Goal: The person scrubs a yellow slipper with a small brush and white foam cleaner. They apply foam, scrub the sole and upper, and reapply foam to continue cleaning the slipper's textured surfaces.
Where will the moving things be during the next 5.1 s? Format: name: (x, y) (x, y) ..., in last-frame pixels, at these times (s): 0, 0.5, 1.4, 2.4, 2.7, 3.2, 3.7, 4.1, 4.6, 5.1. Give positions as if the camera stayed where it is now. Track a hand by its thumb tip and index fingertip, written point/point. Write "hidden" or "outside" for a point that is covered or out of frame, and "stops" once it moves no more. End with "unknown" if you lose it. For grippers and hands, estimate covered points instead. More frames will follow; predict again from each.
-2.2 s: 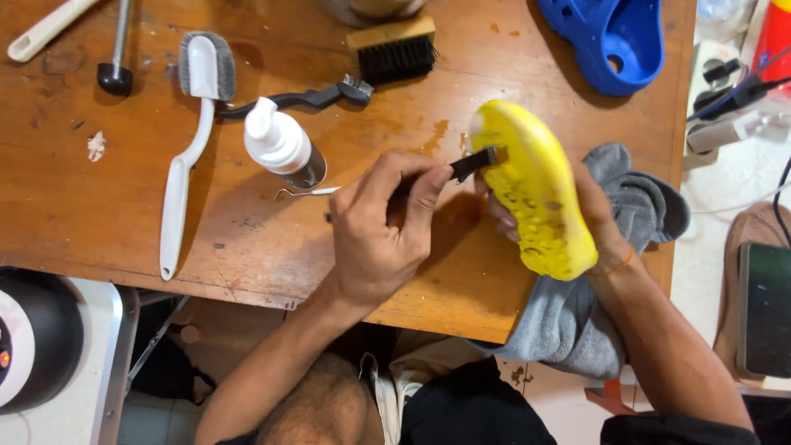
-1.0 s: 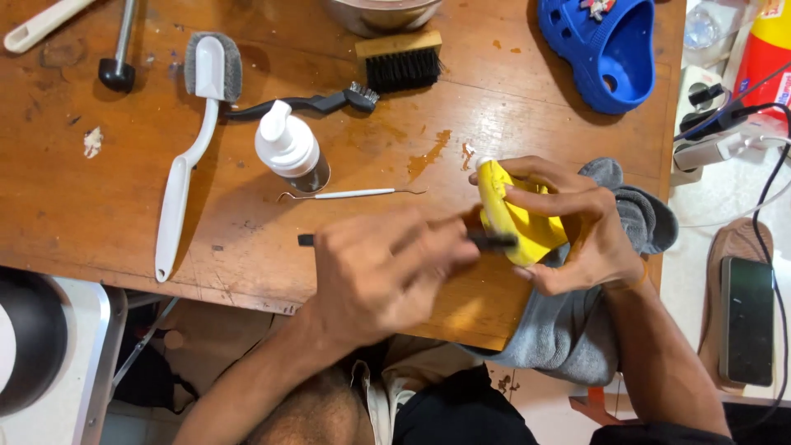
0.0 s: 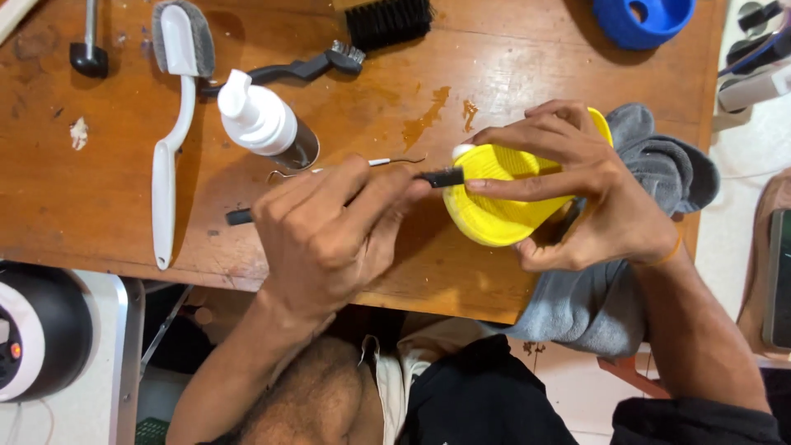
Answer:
yellow slipper: (522, 183) (529, 179) (538, 170) (544, 165) (543, 167) (545, 161) (544, 161) (538, 164) (540, 163) (519, 171)
slim black toothbrush: (349, 198) (357, 227) (363, 230) (349, 197) (353, 215) (358, 216) (356, 214) (350, 223) (342, 207) (367, 198)
left hand: (426, 209)/(428, 191) (434, 220)/(403, 219) (437, 225)/(413, 218) (425, 214)/(410, 200) (428, 210)/(410, 198) (435, 209)/(415, 201) (434, 209)/(415, 194) (432, 211)/(402, 208) (427, 205)/(402, 199) (434, 208)/(428, 196)
right hand: (513, 234)/(472, 198) (501, 228)/(461, 195) (504, 218)/(463, 184) (509, 218)/(473, 176) (503, 219)/(473, 174) (508, 205)/(467, 172) (509, 204)/(465, 174) (497, 208)/(458, 174) (497, 201)/(457, 174) (503, 217)/(482, 153)

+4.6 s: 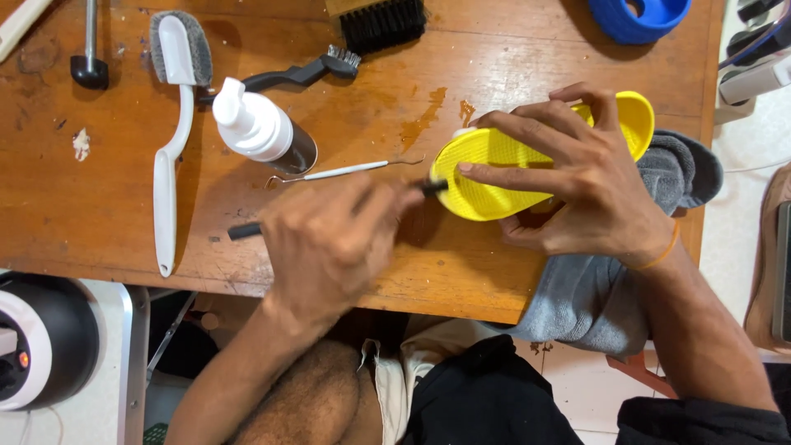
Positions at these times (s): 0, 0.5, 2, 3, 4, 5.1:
yellow slipper: (536, 159) (515, 168) (499, 140) (496, 82) stops
slim black toothbrush: (339, 209) (363, 199) (419, 213) (438, 170) (427, 176) (409, 167)
left hand: (423, 204)/(399, 199) (429, 207)/(424, 195) (487, 220)/(469, 193) (492, 172)/(486, 149) (469, 146)/(474, 139) (474, 146)/(458, 142)
right hand: (495, 199)/(453, 173) (501, 215)/(477, 151) (521, 194)/(512, 162) (515, 151)/(521, 121) (512, 155)/(520, 123) (505, 163)/(508, 134)

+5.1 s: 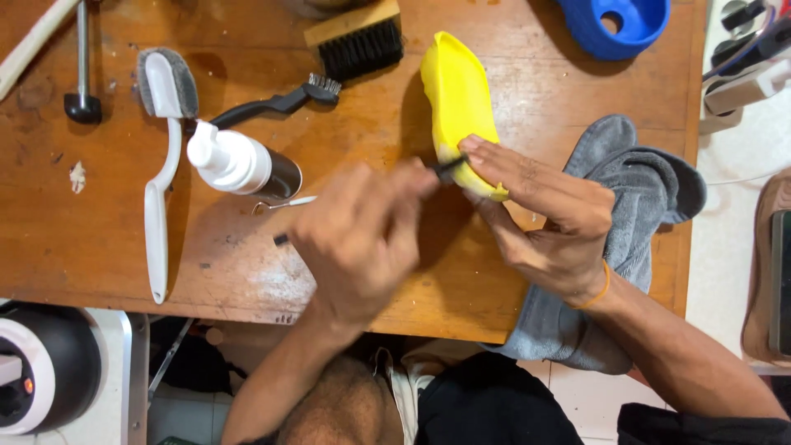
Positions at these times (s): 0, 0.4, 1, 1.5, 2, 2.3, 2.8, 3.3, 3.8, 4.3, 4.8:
slim black toothbrush: (373, 199) (378, 191) (383, 195) (385, 199) (400, 210) (405, 211) (405, 213) (386, 206) (384, 201) (387, 179) (382, 167)
left hand: (434, 178)/(422, 172) (446, 193)/(435, 164) (465, 196)/(448, 168) (465, 204)/(450, 177) (471, 203)/(456, 179) (476, 205)/(463, 178) (476, 210)/(463, 185) (478, 217)/(451, 182) (466, 206)/(450, 176) (437, 176)/(452, 162) (436, 159)/(442, 154)
right hand: (475, 187)/(473, 161) (476, 181)/(485, 150) (487, 180)/(498, 139) (488, 187)/(496, 146) (492, 186)/(490, 148) (493, 185)/(489, 148) (493, 188)/(502, 159) (485, 186)/(503, 155) (485, 184)/(505, 151) (486, 187)/(518, 158) (499, 190)/(532, 169)

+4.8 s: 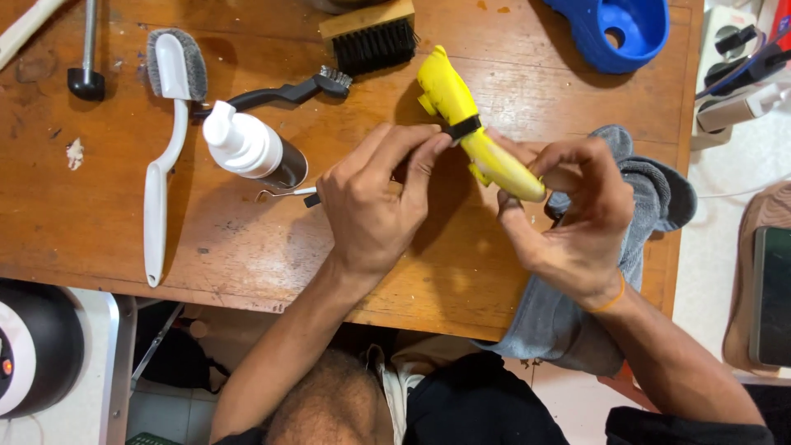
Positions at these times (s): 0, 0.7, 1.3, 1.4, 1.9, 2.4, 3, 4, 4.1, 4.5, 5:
yellow slipper: (470, 126) (463, 117) (471, 127) (464, 124) (459, 128) (457, 131) (472, 127) (500, 145) (510, 173) (530, 164) (526, 162)
slim black toothbrush: (395, 162) (435, 192) (400, 174) (428, 198) (424, 199) (419, 196) (429, 185) (431, 149) (411, 123) (477, 165) (475, 147)
left hand: (449, 156)/(453, 153) (495, 190)/(485, 182) (459, 171)/(469, 160) (477, 185)/(477, 170) (456, 181)/(472, 176) (450, 168)/(458, 171) (487, 185)/(481, 166) (519, 183)/(502, 160) (512, 162)/(498, 156) (554, 179)/(533, 200) (565, 183)/(542, 191)
right hand: (504, 192)/(538, 172) (502, 192)/(542, 174) (503, 195)/(548, 172) (503, 197)/(541, 177) (503, 198)/(529, 186) (502, 202)/(525, 191) (509, 195)/(550, 169) (567, 175)/(573, 131) (572, 173)/(574, 123) (561, 179)/(555, 134) (565, 182)/(559, 135)

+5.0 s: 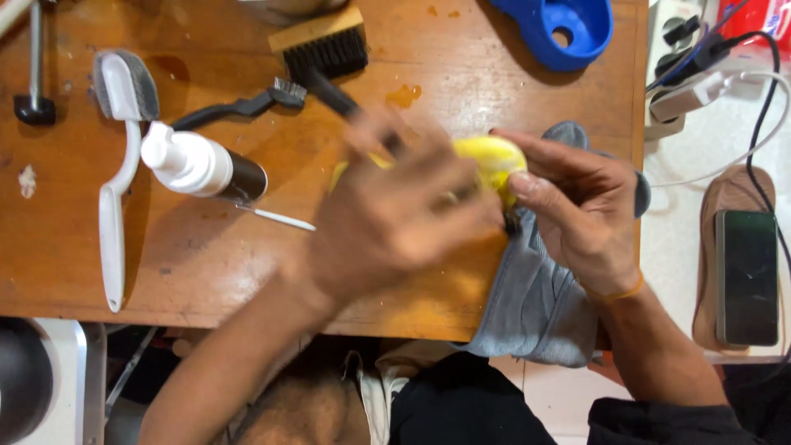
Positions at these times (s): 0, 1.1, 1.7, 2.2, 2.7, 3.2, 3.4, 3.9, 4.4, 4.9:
yellow slipper: (476, 163) (455, 173) (461, 175) (451, 179) (452, 179) (452, 180) (453, 182) (462, 173) (446, 152) (444, 152)
slim black toothbrush: (413, 153) (356, 131) (358, 152) (336, 139) (330, 147) (336, 148) (349, 150) (363, 163) (398, 190) (389, 182)
left hand: (503, 185)/(483, 193) (494, 176)/(462, 181) (477, 180)/(449, 174) (465, 164)/(441, 159) (433, 163)/(445, 162) (430, 151)/(451, 152) (437, 153)/(444, 147) (458, 150)/(432, 137) (506, 186)/(483, 178) (491, 191)/(463, 170)
right hand: (514, 181)/(506, 134) (510, 181)/(510, 132) (508, 184)/(507, 137) (509, 185)/(507, 140) (509, 183)/(508, 138) (509, 181)/(508, 135) (506, 183)/(503, 138) (481, 211)/(509, 117) (473, 205)/(508, 118) (470, 210)/(508, 121)

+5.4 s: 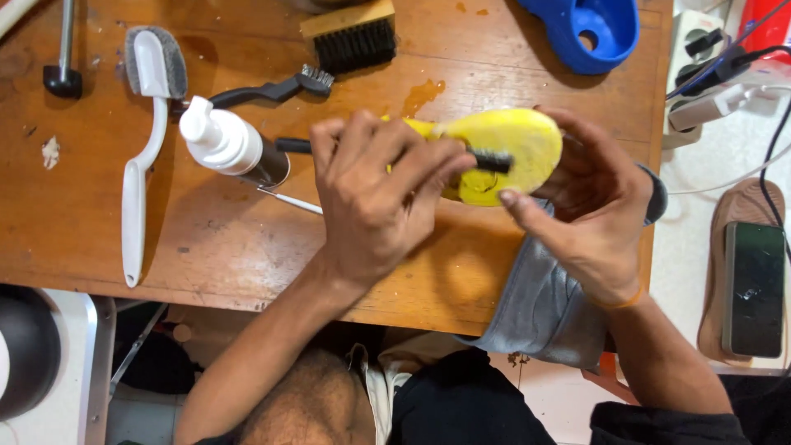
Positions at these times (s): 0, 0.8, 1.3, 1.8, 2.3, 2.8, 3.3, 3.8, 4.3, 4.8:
yellow slipper: (482, 153) (453, 132) (462, 106) (466, 99) (470, 104) (467, 113) (469, 119) (472, 111) (477, 114) (478, 107)
slim black toothbrush: (395, 153) (418, 169) (428, 174) (423, 167) (407, 165) (402, 161) (400, 162) (404, 170) (421, 177) (425, 177)
left hand: (471, 165)/(457, 152) (475, 174)/(474, 164) (487, 179)/(486, 162) (476, 164)/(482, 154) (462, 144)/(463, 132) (454, 140)/(449, 126) (447, 137)/(446, 130) (443, 137)/(443, 134) (456, 147)/(457, 132) (468, 152)/(461, 140)
right hand: (503, 194)/(542, 118) (511, 199)/(508, 137) (504, 196)/(519, 138) (504, 194)/(519, 138) (509, 187)/(522, 152) (512, 188)/(520, 157) (513, 184)/(517, 160) (514, 179)/(507, 165) (518, 181)/(540, 136) (527, 173)/(546, 121)

